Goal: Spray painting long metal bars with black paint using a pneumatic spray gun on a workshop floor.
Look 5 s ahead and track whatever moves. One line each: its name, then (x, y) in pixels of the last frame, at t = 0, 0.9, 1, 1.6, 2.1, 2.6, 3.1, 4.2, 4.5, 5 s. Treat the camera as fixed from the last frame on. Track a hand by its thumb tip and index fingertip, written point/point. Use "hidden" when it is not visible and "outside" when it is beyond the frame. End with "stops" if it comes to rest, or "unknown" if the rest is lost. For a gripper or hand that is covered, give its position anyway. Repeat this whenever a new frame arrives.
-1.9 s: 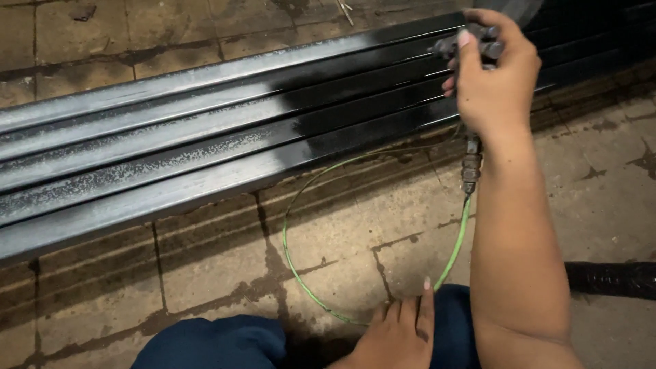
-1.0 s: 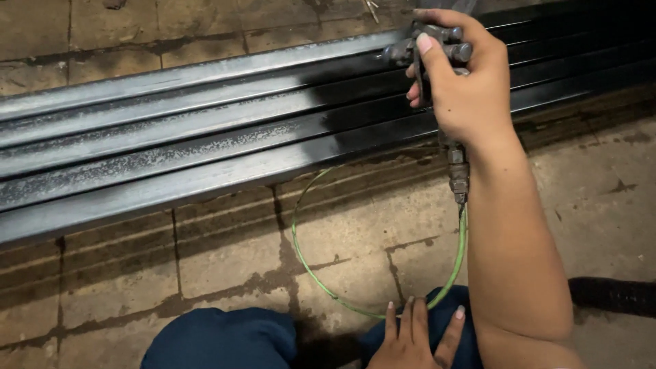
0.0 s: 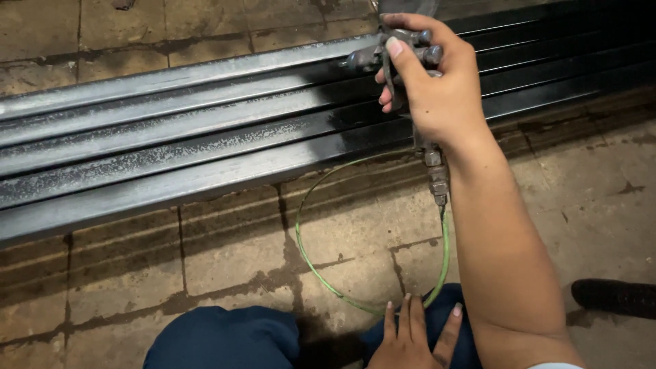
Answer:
gray pneumatic spray gun with paint cup: (398, 55) (475, 41) (484, 41) (491, 36) (434, 42) (389, 55) (434, 44) (444, 33) (409, 39) (382, 47)
green air hose: (326, 283) (326, 283) (326, 283) (327, 282) (308, 285) stops
left hand: (451, 346)/(463, 307) (457, 350)/(471, 307) (449, 342)/(473, 308) (471, 341)/(442, 305) (464, 347)/(428, 315) (465, 351)/(428, 317) (465, 349)/(430, 311) (459, 349)/(430, 308) (453, 348)/(425, 312) (450, 348)/(418, 318)
right hand: (393, 40)/(382, 23) (471, 27)/(468, 11) (480, 27)/(476, 12) (488, 19)/(487, 3) (427, 27)/(420, 8) (383, 38)/(372, 18) (430, 30)/(422, 13) (440, 16)/(437, 12) (407, 22)/(402, 14) (377, 33)/(375, 15)

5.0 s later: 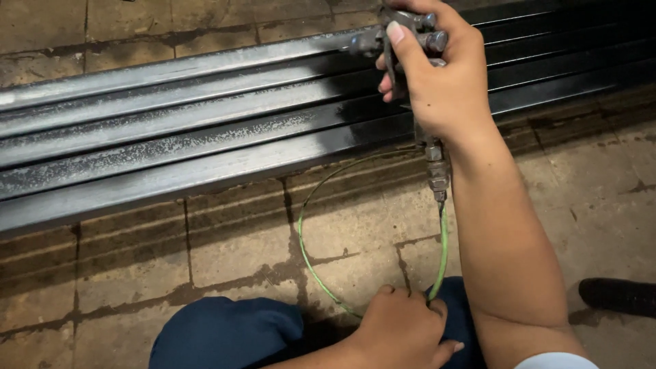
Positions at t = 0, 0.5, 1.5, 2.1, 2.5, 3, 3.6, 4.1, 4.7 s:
gray pneumatic spray gun with paint cup: (400, 41) (440, 34) (514, 22) (448, 29) (404, 36) (382, 37) (430, 28) (470, 23) (502, 23)
left hand: (460, 347)/(428, 316) (462, 346)/(430, 316) (461, 338)/(436, 306) (461, 340)/(434, 308) (456, 342)/(430, 303) (451, 340)/(425, 302) (449, 337)/(425, 294) (451, 332)/(427, 291) (451, 328)/(427, 289)
right hand: (395, 26)/(393, 8) (436, 20)/(440, 7) outside/(504, 16) (443, 10)/(435, 14) (399, 20)/(400, 31) (377, 21)/(377, 28) (427, 12)/(420, 22) (465, 1)/(458, 8) outside/(501, 7)

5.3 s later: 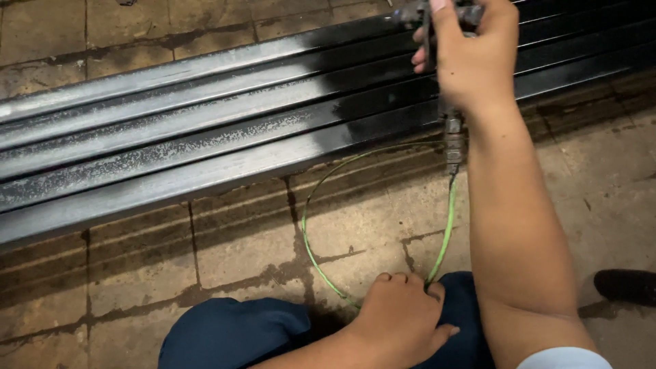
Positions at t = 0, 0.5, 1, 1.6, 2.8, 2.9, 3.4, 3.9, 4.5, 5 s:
gray pneumatic spray gun with paint cup: (443, 14) (380, 26) (361, 25) (416, 16) (566, 2) (555, 28) (508, 143) (535, 173) (608, 160) (521, 175)
green air hose: (319, 270) (317, 270) (316, 271) (315, 269) (333, 251) (330, 252) (327, 258) (327, 262) (331, 266) (331, 270)
left hand: (457, 329)/(432, 296) (449, 331)/(424, 296) (448, 332)/(422, 296) (450, 332)/(426, 298) (499, 289)/(470, 234) (502, 265)/(455, 194) (500, 282)/(480, 259) (504, 298)/(484, 266) outside/(511, 358) outside/(493, 366)
right hand: outside/(431, 4) (374, 8)/(370, 23) (356, 5)/(353, 28) outside/(405, 8) outside (541, 29)/(573, 17) (472, 171)/(520, 135) (491, 193)/(477, 176) (574, 160)/(555, 188) (494, 183)/(485, 205)

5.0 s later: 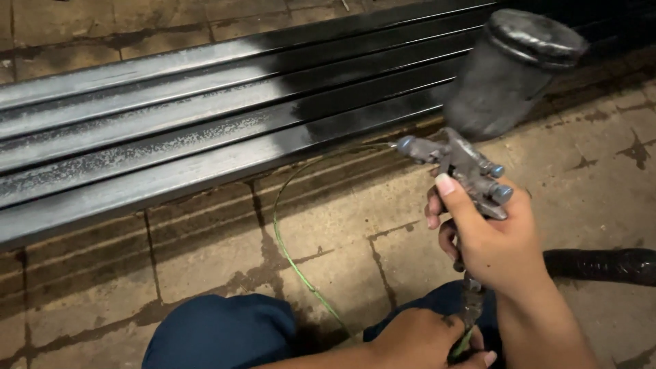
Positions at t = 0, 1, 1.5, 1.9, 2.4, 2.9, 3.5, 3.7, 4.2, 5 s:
gray pneumatic spray gun with paint cup: (463, 169) (446, 129) (424, 131) (407, 133) (378, 136) (455, 106) hidden hidden hidden hidden
green air hose: (297, 272) hidden hidden hidden (196, 285) (246, 284) (298, 345) outside outside outside
right hand: (441, 178)/(435, 198) (438, 160)/(406, 153) (389, 104)/(377, 103) unknown

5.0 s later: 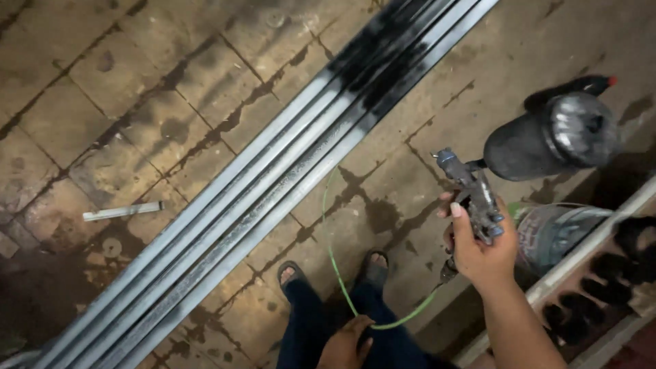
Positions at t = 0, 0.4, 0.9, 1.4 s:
gray pneumatic spray gun with paint cup: (480, 193) (457, 166) (421, 180) (393, 205)
left hand: (370, 342)/(372, 321) (392, 334)/(386, 304) (398, 332)/(390, 311) (386, 335)/(378, 317)
right hand: (457, 210)/(456, 203) (440, 174)/(444, 171) (412, 191)/(417, 184) (384, 217)/(388, 210)

